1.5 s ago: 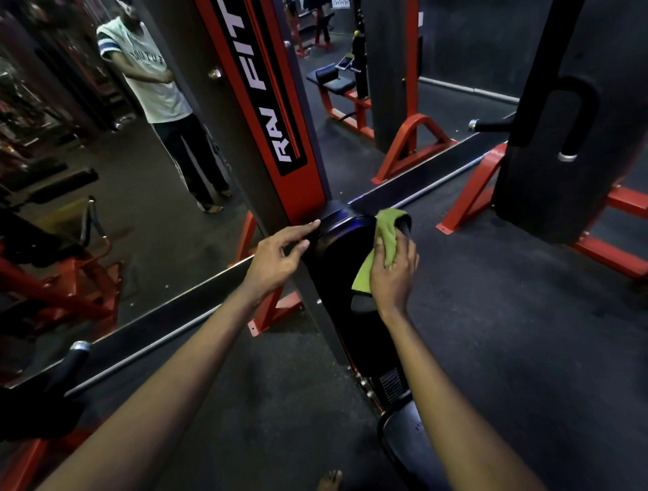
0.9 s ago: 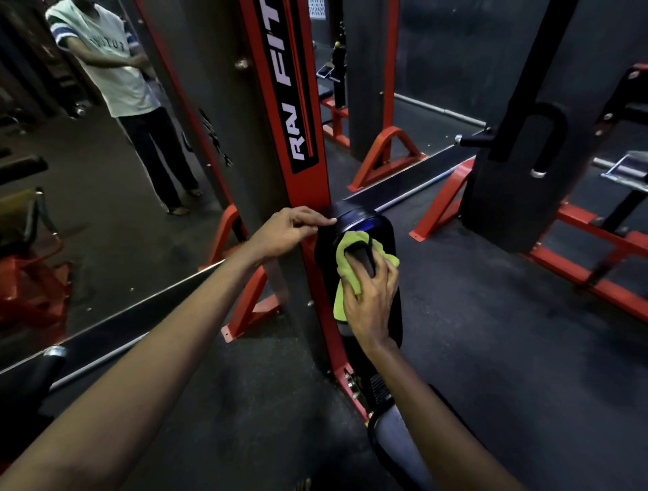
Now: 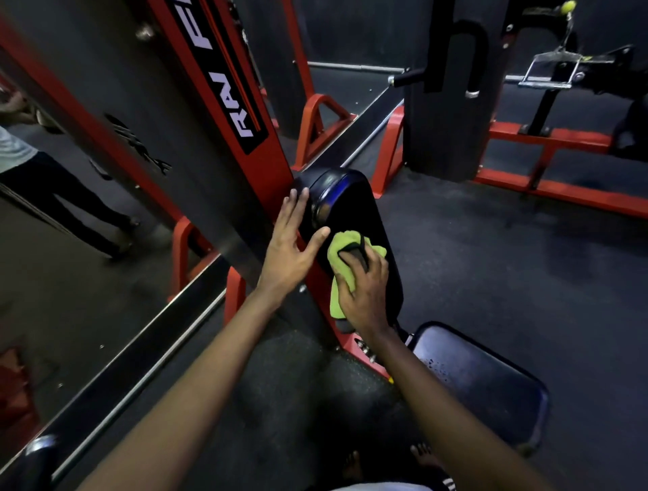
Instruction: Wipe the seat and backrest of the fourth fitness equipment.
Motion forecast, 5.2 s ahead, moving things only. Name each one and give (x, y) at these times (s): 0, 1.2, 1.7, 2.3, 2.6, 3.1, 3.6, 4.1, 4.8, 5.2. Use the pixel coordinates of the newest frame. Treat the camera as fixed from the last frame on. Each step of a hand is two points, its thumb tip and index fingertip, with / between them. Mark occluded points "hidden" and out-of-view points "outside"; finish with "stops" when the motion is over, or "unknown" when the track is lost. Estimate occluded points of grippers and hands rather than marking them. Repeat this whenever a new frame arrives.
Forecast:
green and grey cleaning cloth: (351, 267) (386, 243) (387, 245) (396, 276) (406, 291) (405, 294) (390, 329) (366, 342) (340, 308) (341, 263)
left hand: (327, 233)/(305, 194) (338, 237)/(296, 205) (358, 257)/(304, 242) (354, 275)/(320, 267) (351, 279)/(316, 272) (354, 277)/(323, 270) (357, 273)/(320, 264) (354, 269)/(325, 251) (334, 247)/(295, 204) (310, 230)/(299, 192)
right hand: (339, 272)/(341, 250) (384, 229)/(387, 224) (386, 241)/(396, 232) (396, 267)/(401, 263) (408, 271)/(411, 272) (407, 277)/(416, 276) (405, 305)/(410, 315) (387, 329)/(386, 338) (343, 298)/(366, 292) (331, 255)/(348, 247)

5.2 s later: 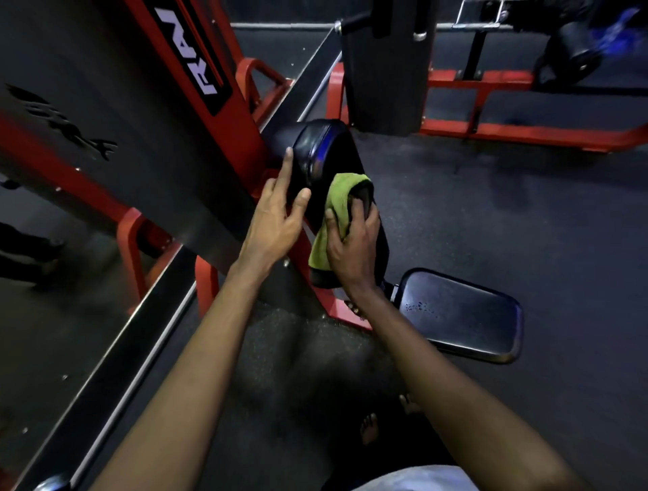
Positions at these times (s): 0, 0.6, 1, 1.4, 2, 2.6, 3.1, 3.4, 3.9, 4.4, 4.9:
green and grey cleaning cloth: (340, 220) (343, 222) (338, 179) (349, 165) (369, 195) (378, 213) (389, 224) (437, 253) (465, 302) (447, 293) (440, 295)
left hand: (306, 188)/(285, 149) (293, 182)/(288, 149) (299, 178)/(286, 147) (311, 182)/(282, 146) (335, 202)/(290, 195) (350, 214)/(312, 216) (354, 226)/(324, 228) (377, 276)/(360, 282) (414, 333)/(404, 325) (416, 351)/(409, 335) (404, 343)/(395, 327)
right hand: (330, 213)/(343, 202) (336, 213)/(347, 198) (329, 174)/(334, 155) (342, 163)/(340, 142) (364, 182)/(367, 171) (375, 201)/(375, 195) (389, 213)/(387, 205) (428, 243)/(427, 234) (460, 315)/(448, 297) (433, 298)/(431, 285) (429, 303)/(424, 288)

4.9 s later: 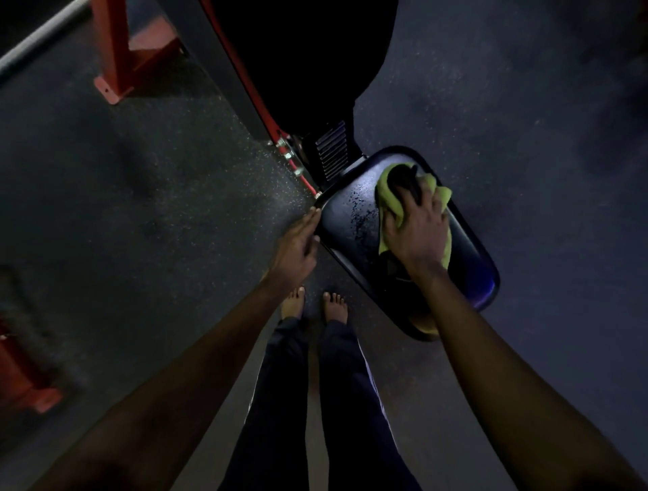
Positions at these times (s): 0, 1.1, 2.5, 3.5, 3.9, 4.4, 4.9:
green and grey cleaning cloth: (410, 211) (371, 260) (434, 218) (415, 181) (451, 231) (470, 263) (460, 262)
left hand: (312, 240)/(316, 212) (278, 190)/(314, 199) (327, 211)/(330, 190) (378, 168)/(376, 155) stops
right hand: (386, 212)/(397, 187) (352, 274)/(348, 247) (411, 224)/(421, 200) (388, 177)/(395, 157) (426, 225)/(441, 207) (444, 254)/(463, 235) (440, 252)/(459, 235)

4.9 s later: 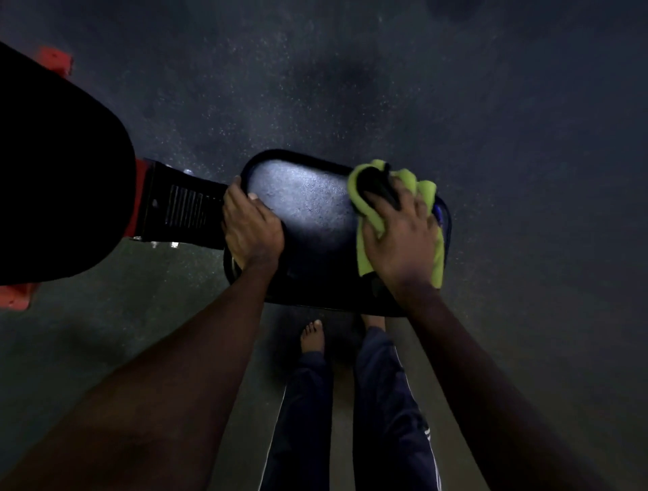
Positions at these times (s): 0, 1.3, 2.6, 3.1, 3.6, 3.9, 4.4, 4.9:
green and grey cleaning cloth: (392, 215) (441, 275) hidden (265, 323) (325, 243) (284, 236) (300, 215) (395, 231)
left hand: (254, 194)/(239, 183) (279, 195)/(267, 172) (232, 236)/(233, 221) (230, 248)/(229, 228) (238, 251)/(231, 229) (236, 250)/(229, 220) (264, 235)/(253, 212) (285, 229)/(263, 204)
right hand: (366, 221)/(370, 191) (436, 266)/(448, 256) unknown

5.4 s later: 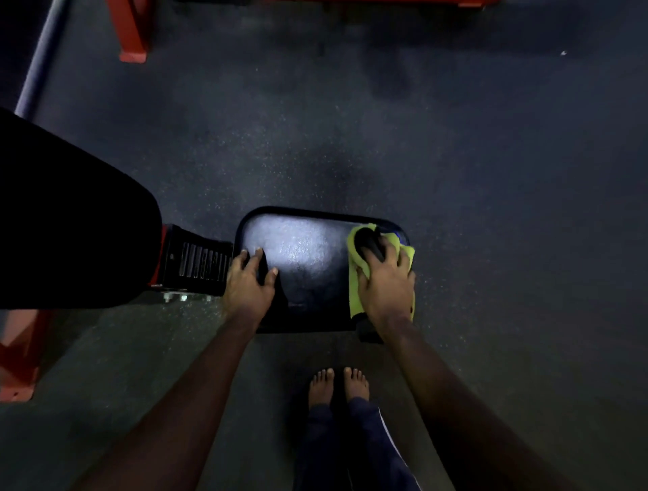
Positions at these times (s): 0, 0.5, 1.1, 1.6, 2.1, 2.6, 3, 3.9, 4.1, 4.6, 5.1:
green and grey cleaning cloth: (377, 269) (487, 176) hidden hidden hidden outside outside outside outside outside outside
left hand: (274, 270)/(259, 251) (308, 130)/(306, 88) unknown
right hand: (363, 269)/(364, 247) (487, 88)/(483, 105) unknown

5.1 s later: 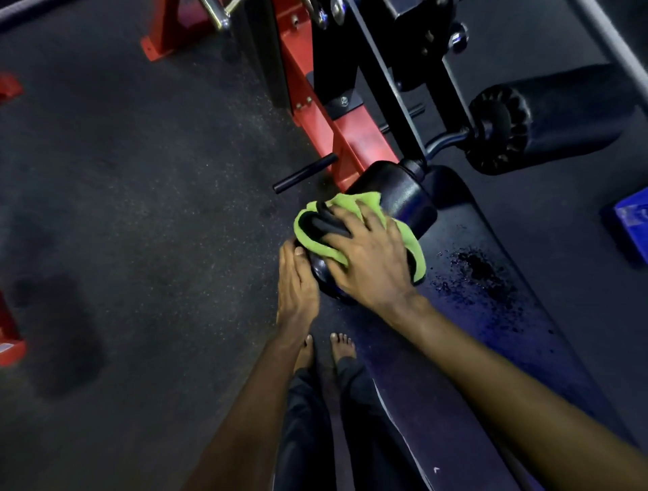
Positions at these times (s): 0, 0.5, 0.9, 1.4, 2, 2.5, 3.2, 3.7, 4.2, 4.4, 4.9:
green and grey cleaning cloth: (354, 233) (375, 238) (401, 244) (417, 224) (437, 220) (408, 238) (404, 227) (386, 269) (404, 247) (386, 274) (406, 259)
left hand: (299, 249)/(299, 235) (303, 246)/(302, 227) (329, 238)/(317, 222) (333, 238)/(324, 223) (312, 225)/(325, 221) (346, 219)/(328, 215) (338, 207)/(332, 205) (328, 195)/(324, 208) (341, 200)/(335, 196) stops
right hand: (335, 253)/(329, 227) (362, 256)/(362, 230) (385, 251)/(394, 233) (398, 225)/(408, 207) (418, 218)/(431, 208) (392, 242)/(404, 223) (388, 231)/(397, 212) (378, 258)/(387, 247) (395, 239)/(407, 230) (392, 252)/(400, 246) (420, 231)/(424, 228)

